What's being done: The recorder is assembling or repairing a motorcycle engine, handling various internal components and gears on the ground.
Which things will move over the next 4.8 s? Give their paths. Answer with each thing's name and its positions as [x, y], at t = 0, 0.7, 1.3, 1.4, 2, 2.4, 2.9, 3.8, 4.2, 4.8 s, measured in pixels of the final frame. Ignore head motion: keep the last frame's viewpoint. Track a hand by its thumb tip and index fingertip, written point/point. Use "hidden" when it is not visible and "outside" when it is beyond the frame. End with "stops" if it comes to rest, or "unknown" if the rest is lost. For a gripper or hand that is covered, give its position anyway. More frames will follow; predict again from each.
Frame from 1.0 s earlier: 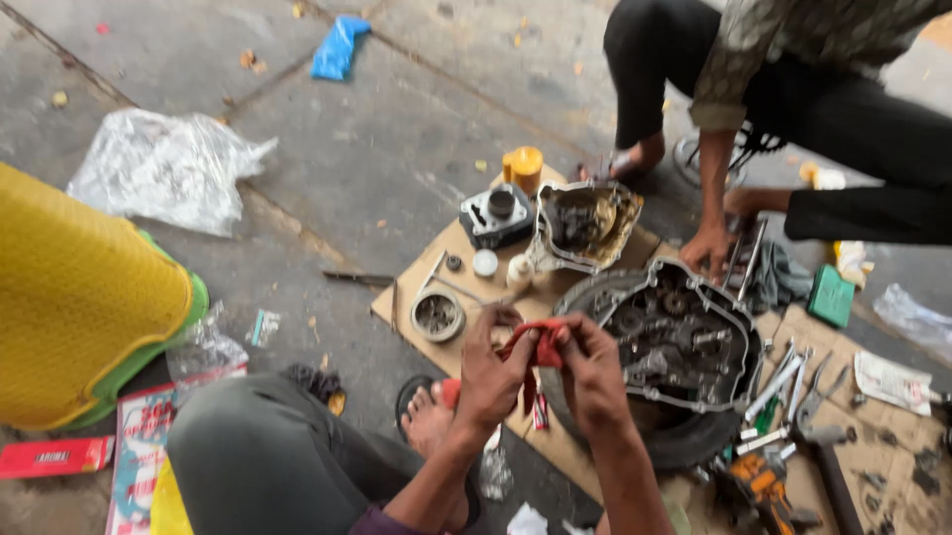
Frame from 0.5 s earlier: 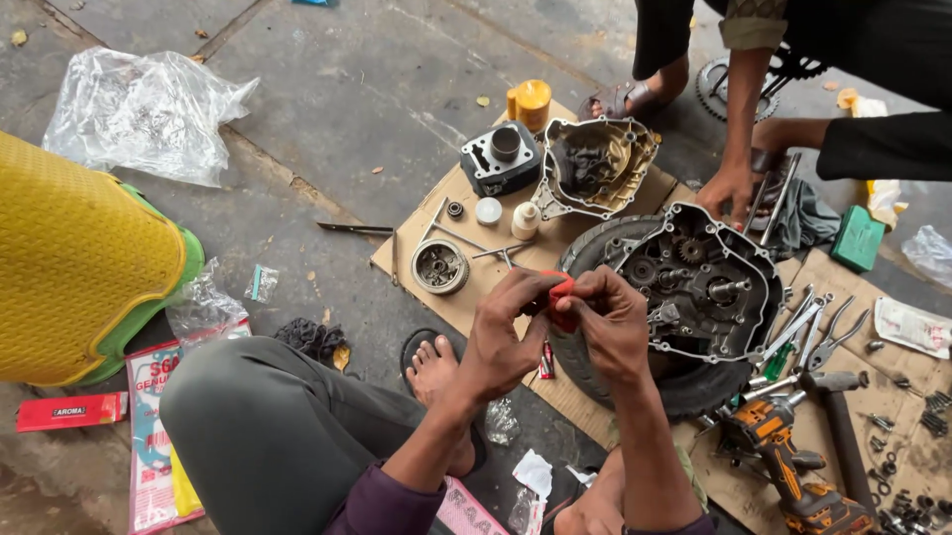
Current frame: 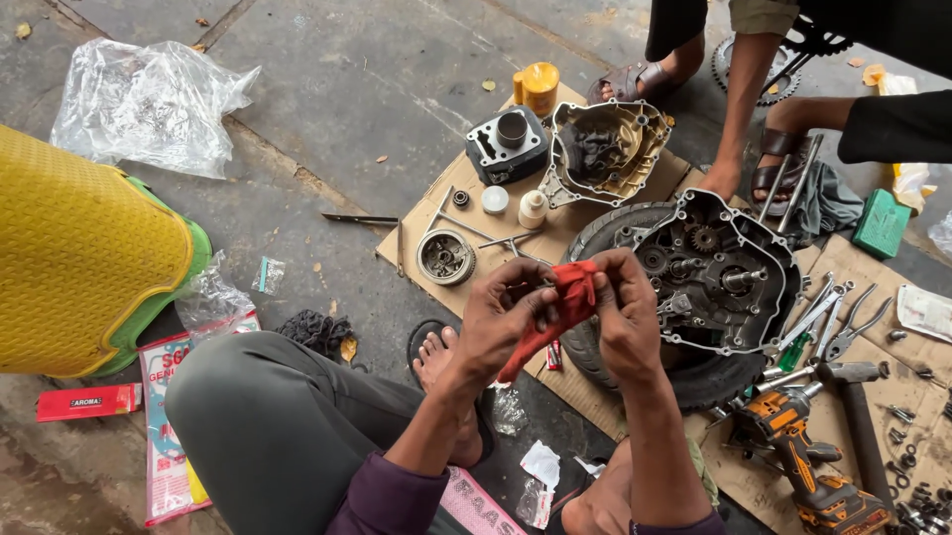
red cloth rag: [562, 305] [507, 293] stops
open engine crankcase with long studs: [711, 275] [711, 275] [711, 275] [711, 275] [711, 275] [706, 278] [703, 290] [697, 287] [691, 289] [684, 283]
left hand: [549, 295]/[554, 281] [536, 279]/[551, 276] [625, 248]/[631, 251] [665, 227]/[671, 228] [682, 232]/[689, 219] [668, 248]/[682, 229] [670, 258]/[680, 231] [668, 242]/[669, 228] [661, 244]/[661, 229] [658, 236]/[659, 219]
right hand: [594, 275]/[586, 274] [572, 284]/[574, 274] [640, 260]/[636, 245] [681, 242]/[675, 230] [702, 243]/[708, 233] [714, 251]/[718, 238] [706, 267]/[707, 230] [708, 272]/[707, 231] [706, 272]/[699, 232] [699, 268]/[694, 228]

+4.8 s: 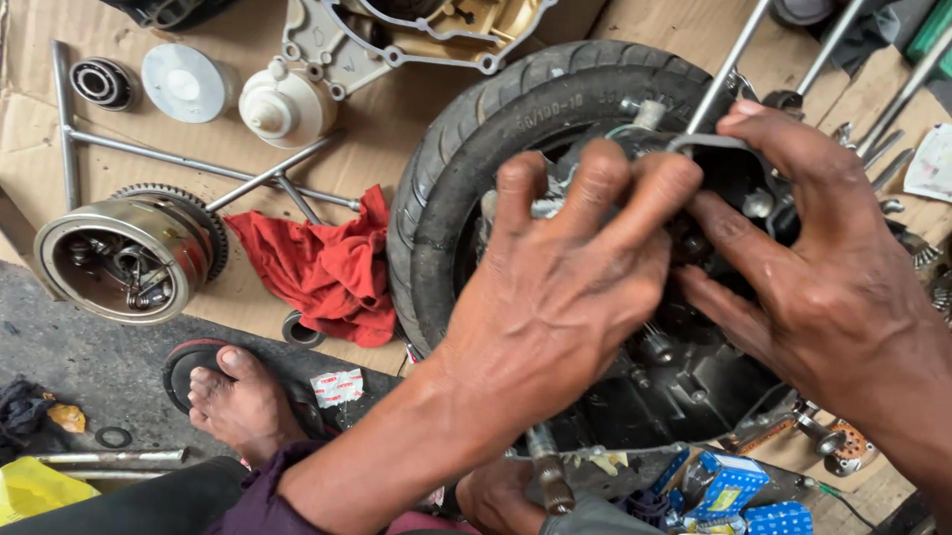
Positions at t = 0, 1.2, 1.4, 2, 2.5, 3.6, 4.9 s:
open engine crankcase with long studs: [666, 309] [658, 278] [662, 276] [657, 279] [655, 274] [649, 279] [619, 289]
left hand: [624, 279]/[625, 214] [606, 221]/[607, 189] [623, 220]/[635, 189] [619, 223]/[635, 182] [614, 216]/[632, 167] [651, 210]/[665, 169] [613, 162]/[633, 167]
right hand: [701, 283]/[702, 193] [682, 247]/[685, 149] [683, 243]/[685, 147] [681, 241]/[679, 149] [681, 242]/[677, 152] [700, 242]/[674, 157] [683, 222]/[663, 165]

